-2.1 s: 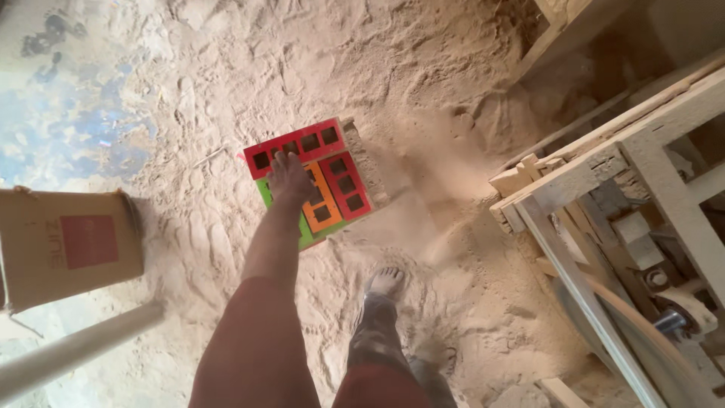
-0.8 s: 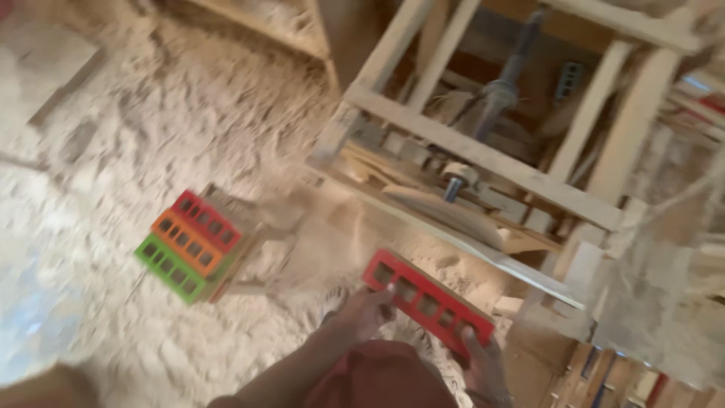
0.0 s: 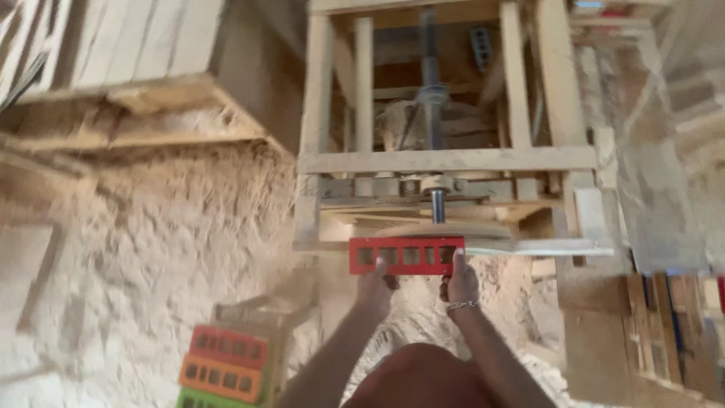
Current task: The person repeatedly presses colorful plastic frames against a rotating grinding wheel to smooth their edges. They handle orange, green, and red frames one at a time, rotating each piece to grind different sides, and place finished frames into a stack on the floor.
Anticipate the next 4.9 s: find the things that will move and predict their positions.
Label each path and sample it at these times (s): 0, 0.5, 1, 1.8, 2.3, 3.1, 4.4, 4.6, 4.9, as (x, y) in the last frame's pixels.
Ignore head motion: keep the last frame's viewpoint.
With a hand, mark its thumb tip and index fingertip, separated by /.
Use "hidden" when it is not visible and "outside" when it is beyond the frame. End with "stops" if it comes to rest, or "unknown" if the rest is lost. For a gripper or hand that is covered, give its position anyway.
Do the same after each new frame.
red-faced wooden frame with cutouts: (407, 255) (490, 257) (521, 298) (417, 292) (490, 298) (427, 287) (492, 252) (514, 272) (524, 327)
left hand: (381, 256)/(387, 258) (466, 260)/(467, 261) (483, 314)/(473, 311) (402, 261)/(416, 267) (474, 266)/(477, 277) (397, 292)/(394, 279) (468, 254)/(459, 243) (477, 285)/(474, 270) (472, 332)/(448, 296)
right hand: (462, 249)/(448, 271) (558, 253)/(540, 272) (568, 297)/(577, 292) (428, 263)/(416, 276) (501, 267)/(482, 281) (487, 286)/(494, 283) (555, 247)/(540, 266) (598, 273)/(572, 278) (559, 308)/(555, 296)

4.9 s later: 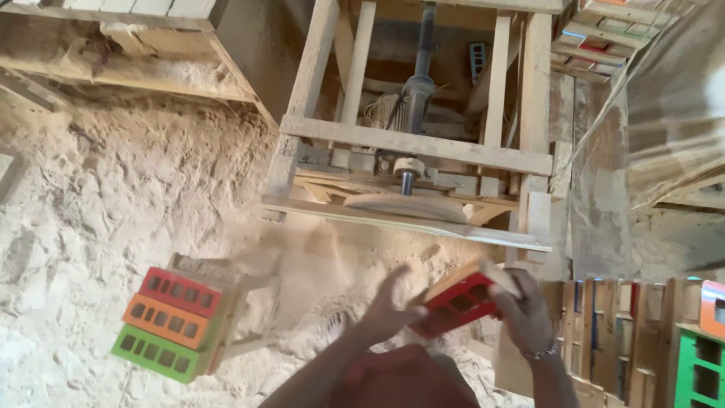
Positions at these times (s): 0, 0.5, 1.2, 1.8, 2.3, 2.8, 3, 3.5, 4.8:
red-faced wooden frame with cutouts: (462, 300) (382, 275) (427, 280) (454, 306) (422, 249) (401, 272) (425, 254) (395, 282) (365, 257)
left hand: (417, 303)/(401, 269) (371, 248)/(381, 252) (418, 251)/(420, 260) (431, 277)/(437, 264) (393, 233)/(401, 231) (388, 236)/(397, 243) (395, 233)/(402, 235) (389, 251)/(384, 239) (331, 266)/(340, 273)
right hand: (494, 286)/(494, 277) (398, 248)/(383, 259) (414, 281)/(436, 251) (451, 275)/(457, 272) (471, 254)/(455, 265) (440, 293)/(411, 301) (472, 267)/(455, 282) (427, 299)/(424, 301) (405, 230)/(398, 240)

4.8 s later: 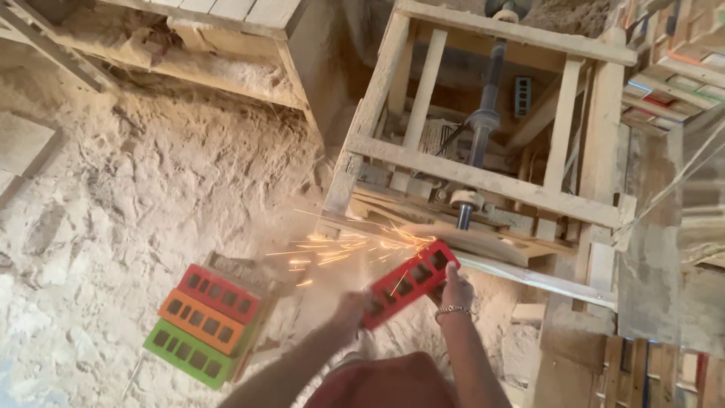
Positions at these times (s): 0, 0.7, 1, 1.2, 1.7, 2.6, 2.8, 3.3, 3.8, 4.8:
red-faced wooden frame with cutouts: (408, 283) (457, 317) (473, 283) (460, 285) (459, 285) (424, 315) (416, 295) (412, 288) (445, 311) outside
left hand: (373, 289)/(379, 296) (421, 299)/(416, 285) (443, 263)/(452, 261) (439, 262)/(446, 262) (439, 264)/(446, 265) (414, 310)/(408, 302) (377, 320)/(380, 322) (381, 301)/(378, 301) (396, 333)/(392, 306) outside
right hand: (452, 262)/(443, 270) (506, 327)/(490, 324) (512, 290)/(506, 295) (502, 298)/(492, 303) (501, 303)/(486, 309) (459, 289)/(448, 282) (453, 270)/(437, 272) (447, 263)/(433, 273) (500, 309)/(477, 290) outside

